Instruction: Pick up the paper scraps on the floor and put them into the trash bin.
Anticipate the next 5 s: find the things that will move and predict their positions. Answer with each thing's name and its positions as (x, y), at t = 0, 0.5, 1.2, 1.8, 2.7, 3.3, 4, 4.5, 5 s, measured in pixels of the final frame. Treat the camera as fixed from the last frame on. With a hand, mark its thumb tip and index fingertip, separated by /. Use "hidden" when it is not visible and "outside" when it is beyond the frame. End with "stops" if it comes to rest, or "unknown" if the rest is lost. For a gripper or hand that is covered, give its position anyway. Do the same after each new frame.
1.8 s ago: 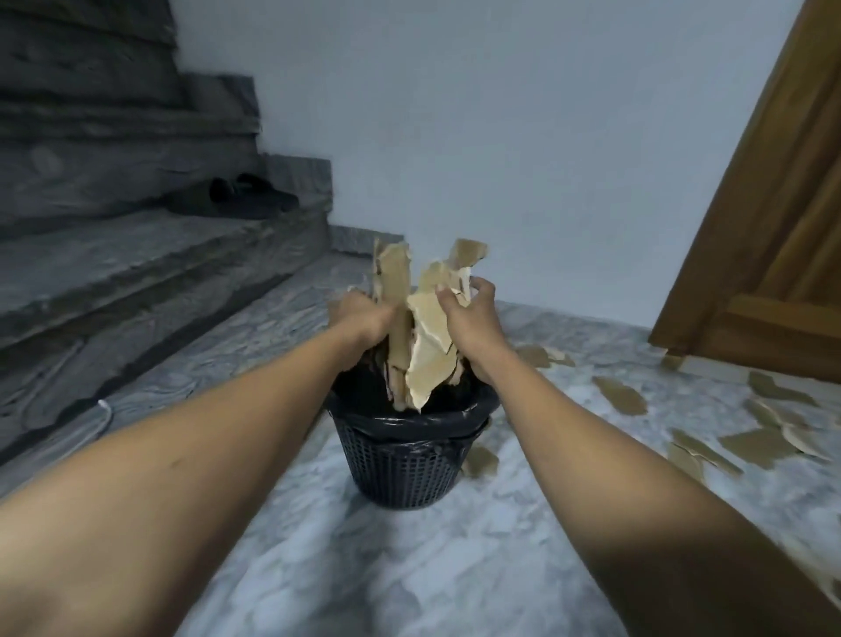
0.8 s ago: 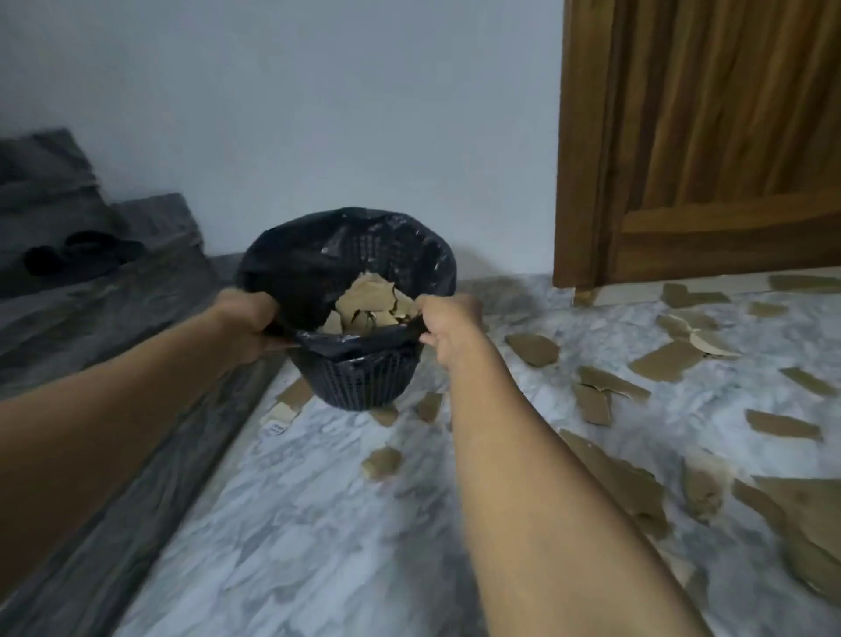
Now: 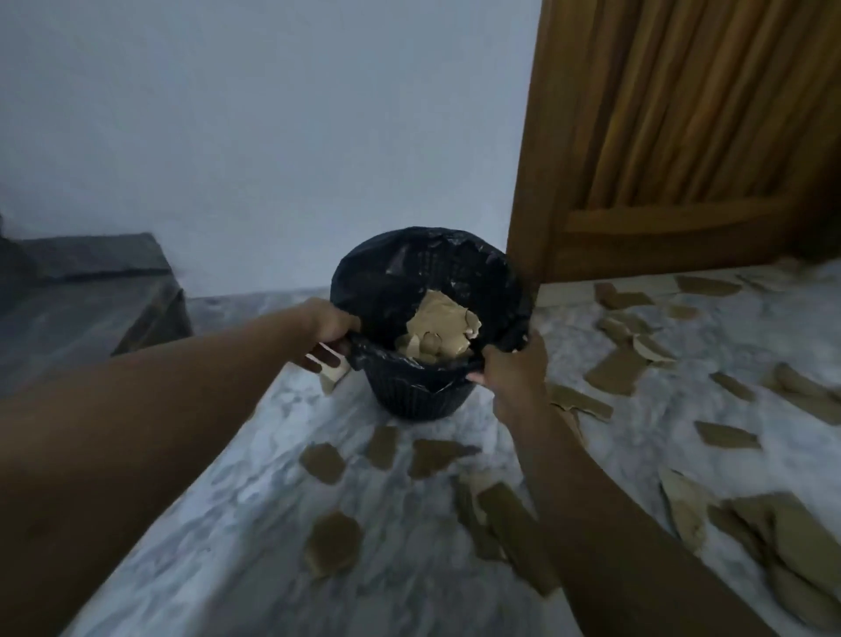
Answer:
black trash bin with liner: (428, 322) (388, 321) (398, 319) stops
bunch of brown and cream cardboard scraps: hidden hidden (330, 556) (507, 538) (488, 546) (585, 529) (464, 486) stops
stack of brown cardboard scraps: (506, 528) (506, 528) (491, 518) (677, 635) outside outside (629, 556) (611, 562) (518, 521)
left hand: (359, 322)/(352, 342) (309, 295)/(324, 320) (352, 547)/(376, 507) (520, 501)/(495, 501) (498, 537)/(482, 500) (586, 513)/(564, 471) (458, 489)/(451, 466) (450, 482)/(450, 462) (454, 475)/(447, 441)
right hand: (484, 341)/(496, 322) (453, 313)/(478, 314) (499, 541)/(520, 516) (674, 612)/outside (621, 618)/(667, 628) (661, 635)/outside (624, 543)/(680, 557) (615, 567)/(632, 562) (503, 481)/(529, 519)

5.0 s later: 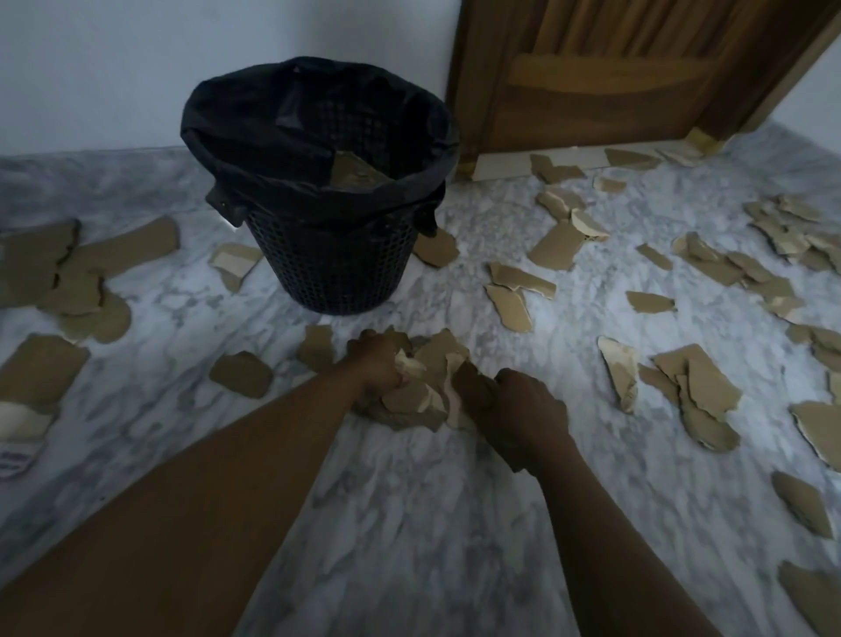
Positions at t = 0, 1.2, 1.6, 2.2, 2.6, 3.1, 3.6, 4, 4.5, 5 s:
bunch of brown and cream cardboard scraps: (415, 381) (332, 405) (277, 395) (271, 378) (273, 385) (259, 401) (78, 440) (43, 434) (74, 446) (92, 474)
stack of brown cardboard scraps: (486, 410) (401, 422) (366, 405) (366, 414) (330, 347) (303, 353) (239, 386) (244, 378) (198, 379) (150, 381)
left hand: (408, 371)/(395, 336) (332, 402)/(323, 381) (262, 402)/(256, 381) (270, 370)/(238, 360) (281, 374)/(230, 356) (265, 391)/(231, 373) (69, 449)/(40, 404) (45, 417)/outside (73, 456)/(26, 434) (90, 473)/(73, 420)
right hand: (468, 372)/(494, 406) (384, 406)/(396, 405) (344, 388)/(358, 387) (351, 408)/(375, 393) (316, 336)/(347, 341) (286, 361)/(305, 353) (214, 383)/(246, 378) (214, 362)/(262, 352) (165, 350)/(198, 358) (127, 385)/(152, 368)

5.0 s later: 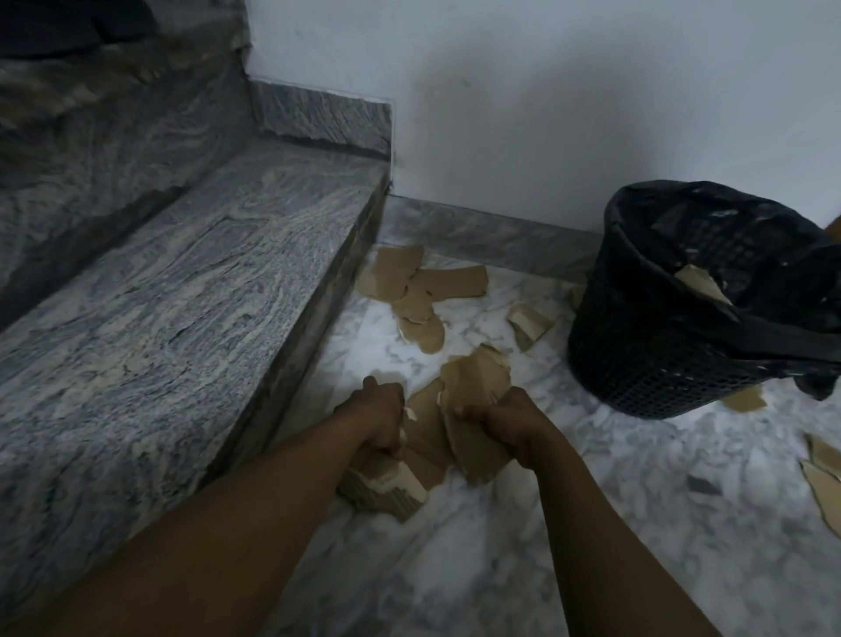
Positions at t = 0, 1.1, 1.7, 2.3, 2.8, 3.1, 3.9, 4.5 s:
bunch of brown and cream cardboard scraps: (398, 457) (424, 417) (429, 429) (432, 429) (417, 427) (423, 384) (732, 118) (718, 283)
stack of brown cardboard scraps: (476, 410) (507, 347) (503, 357) (493, 354) (488, 352) (488, 341) outside (783, 309)
left hand: (403, 458)/(396, 406) (414, 408)/(432, 368) (433, 417)/(439, 329) (434, 415)/(439, 316) (425, 400)/(410, 357) (427, 363)/(396, 334) (731, 70)/(657, 25) (796, 181)/(709, 160)
right hand: (460, 405)/(481, 400) (499, 357)/(518, 324) (494, 363)/(517, 332) (492, 355)/(510, 325) (493, 347)/(507, 327) (492, 352)/(508, 328) outside (840, 252)/outside

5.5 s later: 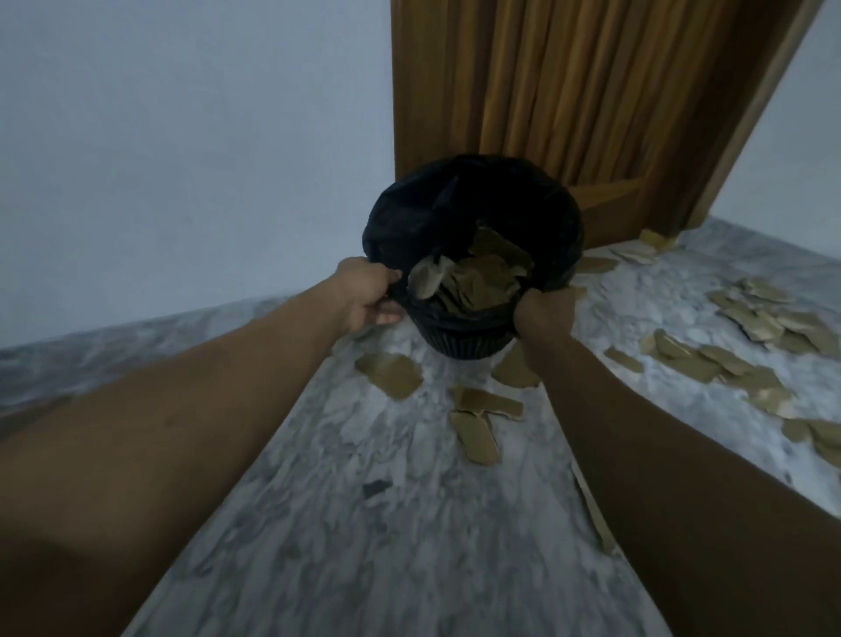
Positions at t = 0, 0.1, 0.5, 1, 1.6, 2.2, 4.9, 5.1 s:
black trash bin with liner: (470, 253) (485, 259) (464, 277) (458, 287) stops
bunch of rounded brown cardboard scraps: (390, 373) (390, 373) (390, 373) (390, 373) (403, 387) (406, 391) (84, 494) (73, 482)
bunch of cardboard strips: (480, 422) (480, 422) (480, 422) (480, 422) (475, 403) (465, 400) (174, 473) (164, 455)
left hand: (398, 278)/(402, 275) (408, 289)/(415, 279) (424, 281)/(402, 254) (429, 418)/(400, 370) (433, 427)/(390, 391) (419, 420)/(396, 391) (75, 485)/(60, 467) (57, 493)/(48, 469)
right hand: (533, 294)/(543, 291) (538, 318)/(543, 310) (515, 280)/(525, 291) (456, 437)/(484, 420) (439, 440)/(455, 411) (468, 400)/(477, 401) (161, 491)/(175, 479) (144, 466)/(168, 448)

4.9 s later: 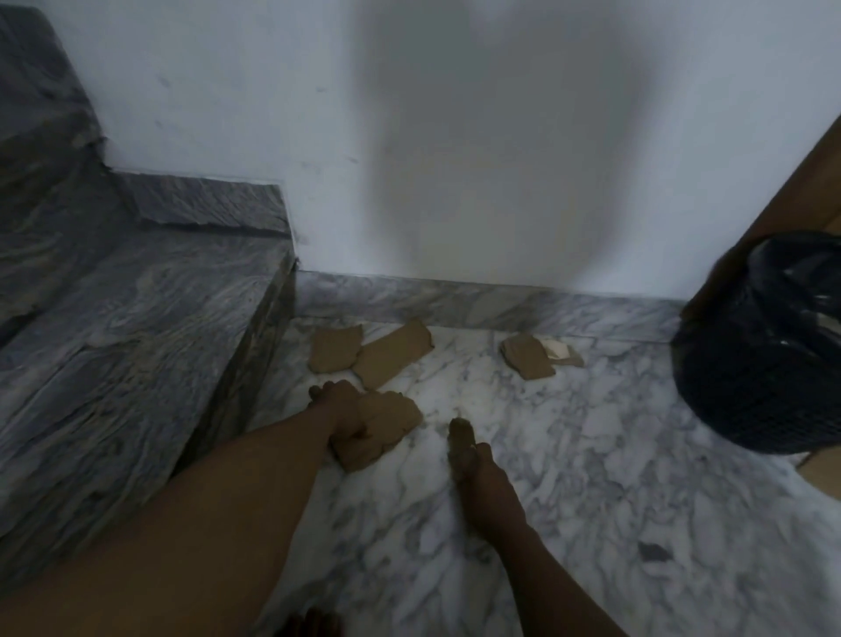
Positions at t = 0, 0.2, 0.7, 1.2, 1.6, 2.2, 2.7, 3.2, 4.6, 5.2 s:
bunch of rounded brown cardboard scraps: (377, 427) (372, 414) (350, 390) (358, 405) (394, 412) (513, 383) (535, 384) (529, 398) (798, 260) outside
bunch of cardboard strips: (461, 447) (459, 428) (391, 362) (421, 385) (474, 421) (596, 430) (598, 424) (570, 382) outside outside
left hand: (376, 418)/(357, 393) (364, 420)/(351, 392) (353, 388)/(344, 360) (366, 408)/(347, 364) (384, 383)/(383, 371) (517, 387)/(509, 336) (543, 376)/(516, 329) (548, 372)/(518, 325) outside/(823, 205) outside
right hand: (460, 464)/(463, 453) (455, 437)/(462, 421) (397, 366)/(403, 354) (410, 384)/(423, 371) (487, 433)/(496, 430) (613, 449)/(616, 434) (611, 434)/(618, 431) (562, 357)/(567, 362) outside outside

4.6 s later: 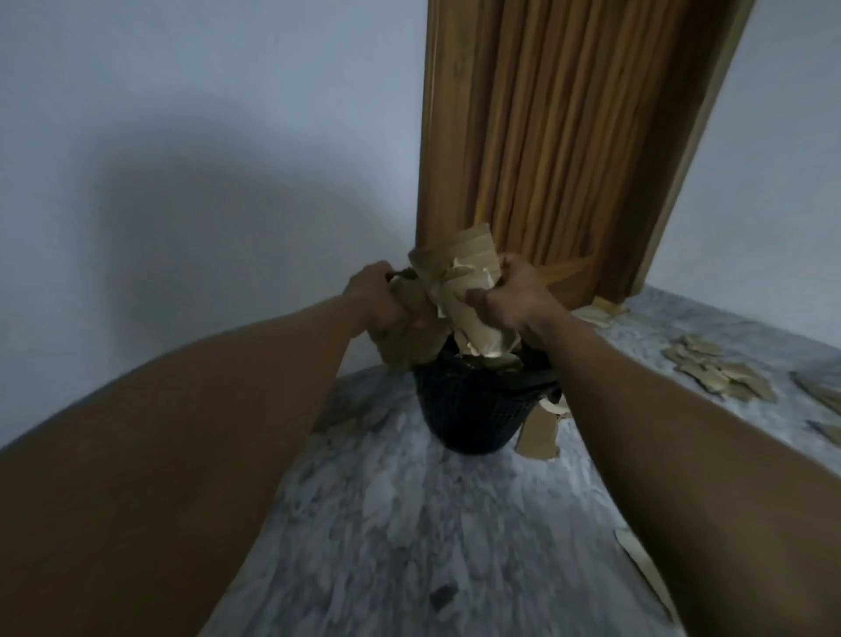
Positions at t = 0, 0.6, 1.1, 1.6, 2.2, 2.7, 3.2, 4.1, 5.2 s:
bunch of rounded brown cardboard scraps: (407, 326) (488, 314) hidden hidden hidden hidden hidden hidden hidden
bunch of cardboard strips: (469, 289) (522, 317) hidden hidden hidden hidden hidden hidden hidden
bunch of pale and brown cardboard scraps: (644, 565) (644, 565) (644, 565) (644, 565) (653, 578) (742, 579) (711, 521) (723, 585) (756, 606)
brown cardboard scrap: hidden hidden hidden hidden hidden outside (771, 602) outside outside
left hand: (419, 307)/(402, 288) (491, 312)/(473, 296) (561, 348)/(547, 308) (669, 562)/(640, 519) (663, 579)/(633, 536) (755, 567)/(713, 529) (714, 489)/(692, 470) (739, 563)/(703, 537) (782, 621)/(749, 587)
right hand: (458, 290)/(475, 271) (523, 310)/(530, 318) (629, 379)/(638, 374) (671, 479)/(678, 485) (726, 572)/(742, 550) (838, 591)/outside outside/(772, 557) outside outside

